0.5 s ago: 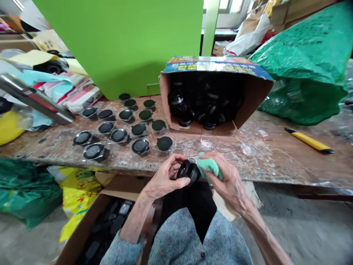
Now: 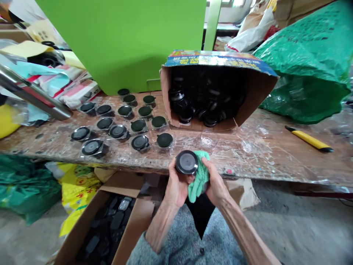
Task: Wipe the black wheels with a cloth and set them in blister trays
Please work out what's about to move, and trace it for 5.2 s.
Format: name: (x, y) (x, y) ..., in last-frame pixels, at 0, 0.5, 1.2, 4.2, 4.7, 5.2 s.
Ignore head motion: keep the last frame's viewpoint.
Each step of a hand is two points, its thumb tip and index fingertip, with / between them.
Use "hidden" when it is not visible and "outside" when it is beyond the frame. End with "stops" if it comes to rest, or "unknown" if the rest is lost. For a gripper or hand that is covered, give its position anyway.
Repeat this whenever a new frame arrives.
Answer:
green cloth: (199, 177) (198, 183) (187, 191) (221, 145) (234, 163) (221, 158)
black wheel: (186, 163) (190, 162) (181, 162) (204, 134) (216, 134) (216, 134)
left hand: (175, 156)/(187, 158) (187, 164)/(181, 156) (174, 154)/(192, 160) (182, 96)/(179, 83) (184, 99)/(183, 90) (187, 111)/(186, 96)
right hand: (203, 158)/(196, 162) (198, 177)/(193, 170) (196, 201)/(183, 184) (207, 137)/(208, 129) (226, 150)/(227, 150) unknown

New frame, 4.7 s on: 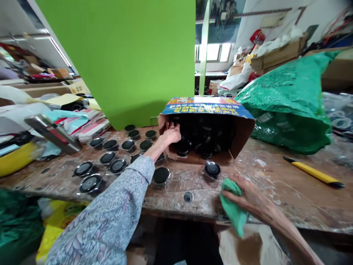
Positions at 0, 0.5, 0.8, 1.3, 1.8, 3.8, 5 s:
green cloth: (234, 205) (216, 199) (202, 194) (208, 194) (211, 212) (268, 185) (216, 199)
black wheel: hidden (183, 142) (191, 194) (194, 181) (183, 189) (248, 176) (254, 180)
left hand: (182, 135)/(181, 127) (183, 147)/(182, 135) (199, 207)/(196, 182) (189, 184)/(190, 179) (178, 185)/(183, 186) (260, 192)/(248, 168) (215, 216)/(205, 187)

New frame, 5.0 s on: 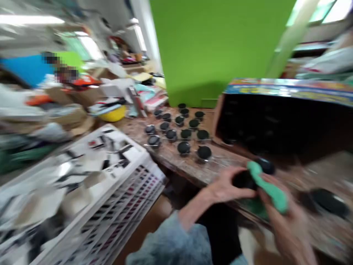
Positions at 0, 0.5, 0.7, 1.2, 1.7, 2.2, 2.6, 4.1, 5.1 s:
green cloth: (268, 190) (256, 202) (249, 199) (246, 205) (249, 230) (257, 239) outside hidden (266, 197)
black wheel: (244, 180) (239, 192) (238, 175) (231, 175) (238, 176) (243, 165) outside outside outside
left hand: (262, 203)/(254, 175) (242, 200)/(238, 167) (235, 175)/(233, 165) (227, 168)/(233, 167) (244, 177)/(236, 164) (251, 178)/(244, 156) outside (271, 143)/(265, 138) (239, 189)/(242, 174)
right hand: (256, 182)/(251, 175) (254, 185)/(243, 182) (256, 188)/(244, 179) (250, 202)/(246, 186) (256, 222)/(251, 209) (262, 222)/(254, 226) (287, 231)/(286, 235) unknown

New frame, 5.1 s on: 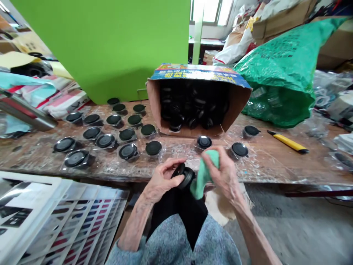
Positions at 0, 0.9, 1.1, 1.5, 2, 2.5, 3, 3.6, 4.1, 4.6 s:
green cloth: (204, 173) (187, 187) (182, 189) (179, 190) (182, 179) (240, 178) (249, 139) (249, 133) (216, 174) (200, 204)
black wheel: (184, 177) (178, 162) (176, 167) (176, 163) (174, 163) (236, 156) (238, 124) (233, 131) stops
black wheel: hidden hidden hidden hidden hidden hidden hidden hidden (192, 128) (187, 186)
left hand: (186, 176)/(187, 160) (180, 163)/(175, 159) (172, 160)/(178, 160) (166, 157)/(184, 162) (180, 165)/(176, 158) (234, 140)/(235, 160) (212, 146)/(205, 135) (197, 126)/(190, 120) (199, 135)/(189, 127) (186, 188)/(184, 172)
right hand: (199, 159)/(201, 157) (184, 181)/(181, 170) (191, 186)/(181, 172) (188, 197)/(179, 182) (190, 191)/(180, 189) (243, 158)/(236, 156) (242, 121)/(243, 124) (238, 122)/(242, 122) (218, 157)/(211, 153) (193, 191)/(192, 170)

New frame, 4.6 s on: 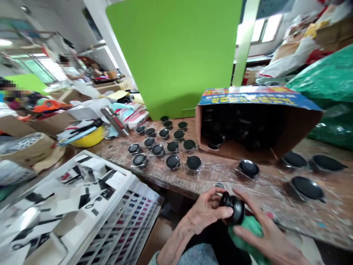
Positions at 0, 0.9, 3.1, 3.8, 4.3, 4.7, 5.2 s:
green cloth: (249, 237) hidden outside (251, 217) (252, 214) (245, 203) (242, 197)
black wheel: (233, 209) (226, 185) (229, 180) (219, 166) (230, 180) (228, 179) (222, 181)
left hand: (232, 210)/(227, 192) (230, 192)/(219, 178) (234, 182)/(225, 173) (223, 176)/(214, 159) (228, 178)/(225, 171) (218, 192)/(213, 170) (222, 193)/(216, 172)

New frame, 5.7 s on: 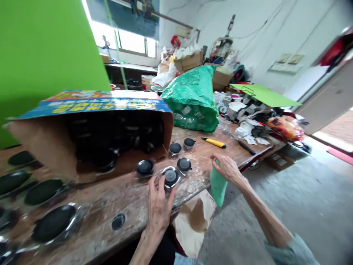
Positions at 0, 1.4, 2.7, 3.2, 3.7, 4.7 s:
green cloth: (218, 184) (170, 249) (131, 223) (143, 223) outside outside
black wheel: (106, 161) (106, 161) (111, 241) (122, 227) (116, 237) (100, 259)
left hand: (172, 186)/(166, 176) (154, 214)/(139, 190) (127, 246)/(119, 212) (100, 243)/(121, 219) unknown
right hand: (213, 162)/(210, 160) (168, 203)/(165, 203) (142, 241)/(137, 221) (140, 218)/(133, 218) outside outside

